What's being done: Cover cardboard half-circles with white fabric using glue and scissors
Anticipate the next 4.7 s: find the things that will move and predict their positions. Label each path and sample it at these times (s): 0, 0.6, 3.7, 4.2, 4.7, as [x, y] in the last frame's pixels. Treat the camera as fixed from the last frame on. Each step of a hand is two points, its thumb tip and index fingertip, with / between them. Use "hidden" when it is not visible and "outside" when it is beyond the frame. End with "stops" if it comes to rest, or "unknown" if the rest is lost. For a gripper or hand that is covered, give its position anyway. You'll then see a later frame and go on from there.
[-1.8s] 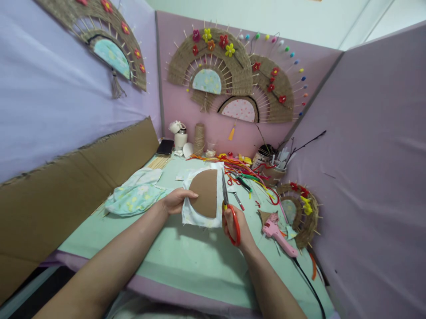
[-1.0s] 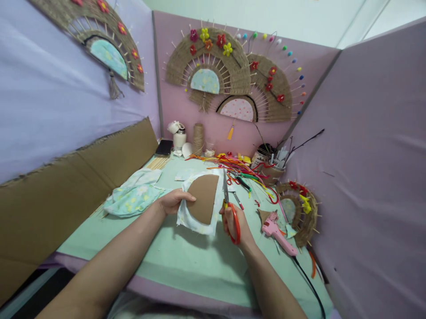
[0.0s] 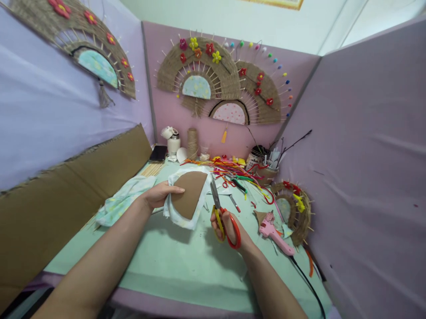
cardboard half-circle with white fabric: [188, 196] [190, 234] [176, 185] stops
red and yellow scissors: [220, 213] [229, 207] [212, 216] stops
left hand: [185, 192]/[192, 185] [190, 228]/[203, 215] [180, 183]/[183, 179] [183, 185]/[184, 181] [180, 181]/[184, 178]
right hand: [227, 210]/[213, 220] [217, 213]/[220, 214] [207, 218]/[208, 227] [208, 216]/[209, 226] [208, 215]/[210, 227]

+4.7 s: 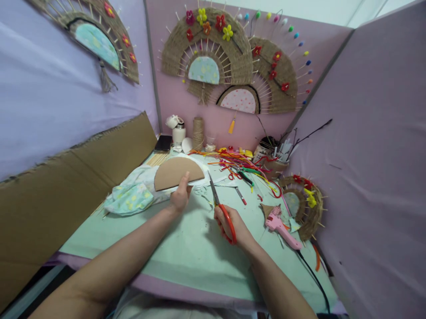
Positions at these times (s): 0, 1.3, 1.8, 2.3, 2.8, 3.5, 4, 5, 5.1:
cardboard half-circle with white fabric: [178, 174] [183, 172] [183, 170] [186, 172] [186, 172] [189, 174] stops
left hand: [185, 171]/[189, 168] [192, 174]/[189, 166] [193, 175]/[192, 166] [196, 178]/[197, 169] [195, 178]/[197, 167] [198, 181]/[200, 169] [199, 182]/[202, 171] [193, 182]/[200, 170] [194, 183]/[201, 170]
right hand: [214, 206]/[216, 218] [218, 206]/[215, 216] [219, 207]/[213, 216] [221, 207]/[214, 214] [220, 205]/[216, 215] [226, 207]/[214, 213] [226, 206]/[215, 213] [223, 208]/[217, 214] [223, 208]/[217, 215]

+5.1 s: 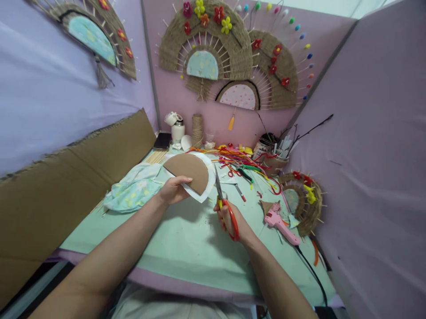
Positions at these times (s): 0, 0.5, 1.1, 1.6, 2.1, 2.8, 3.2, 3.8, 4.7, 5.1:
cardboard half-circle with white fabric: [190, 171] [190, 171] [191, 174] [192, 175] [190, 175] [192, 177] [191, 178] [191, 180] stops
left hand: [192, 180]/[200, 167] [190, 179]/[198, 167] [191, 174]/[198, 167] [191, 176]/[198, 168] [188, 171]/[196, 166] [190, 176]/[198, 170] [190, 177]/[196, 172] [188, 180]/[196, 175] stops

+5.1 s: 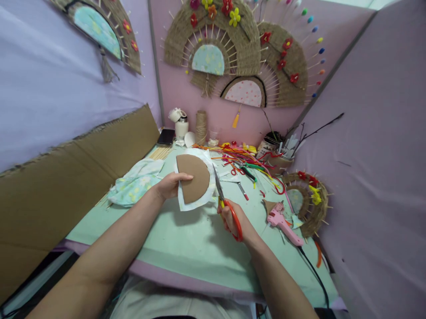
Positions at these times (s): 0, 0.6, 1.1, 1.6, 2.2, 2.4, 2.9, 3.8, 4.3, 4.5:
cardboard half-circle with white fabric: [194, 178] [194, 178] [196, 181] [195, 182] [195, 185] [194, 185] [190, 188] [188, 189] stops

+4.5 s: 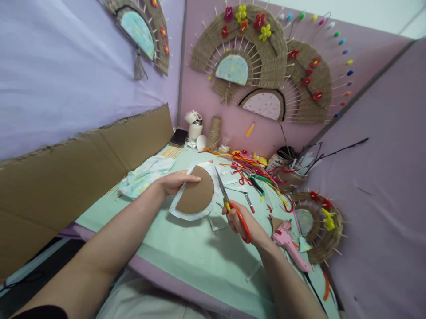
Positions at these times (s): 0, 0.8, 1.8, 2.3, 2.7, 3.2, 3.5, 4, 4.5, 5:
cardboard half-circle with white fabric: [196, 191] [197, 196] [198, 196] [197, 198] [196, 198] [194, 203] stops
red and yellow scissors: [229, 204] [231, 207] [232, 208] [233, 209] stops
left hand: [202, 179]/[209, 177] [203, 185]/[208, 184] [206, 182]/[213, 171] [206, 184]/[214, 171] [205, 185]/[211, 181] [207, 190]/[209, 190] [206, 190]/[208, 189] [206, 191]/[207, 189] [207, 198]/[207, 198] [206, 193]/[207, 194]
right hand: [229, 206]/[224, 215] [226, 212]/[226, 219] [229, 213]/[228, 219] [228, 215]/[232, 220] [231, 216]/[232, 219] [229, 220]/[232, 221] stops

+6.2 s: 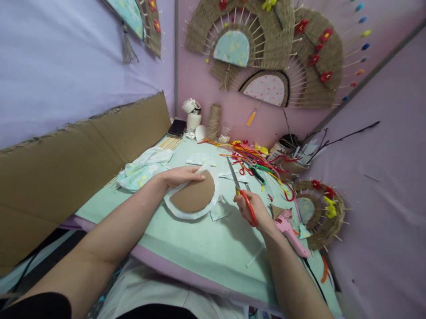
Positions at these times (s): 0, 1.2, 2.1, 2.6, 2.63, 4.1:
cardboard half-circle with white fabric: [193, 192] [221, 199] [220, 196] [224, 193] [224, 193] [212, 221]
red and yellow scissors: [240, 192] [251, 185] [248, 186] [253, 185] [253, 185] [250, 186]
left hand: [207, 177]/[210, 178] [225, 185]/[228, 181] [224, 182]/[225, 178] [215, 170]/[224, 174] [216, 173]/[225, 177] [233, 199]/[228, 210]
right hand: [233, 195]/[236, 202] [238, 185]/[239, 191] [233, 189]/[238, 194] [236, 187]/[240, 190] [236, 187]/[240, 190] [240, 185]/[238, 196]

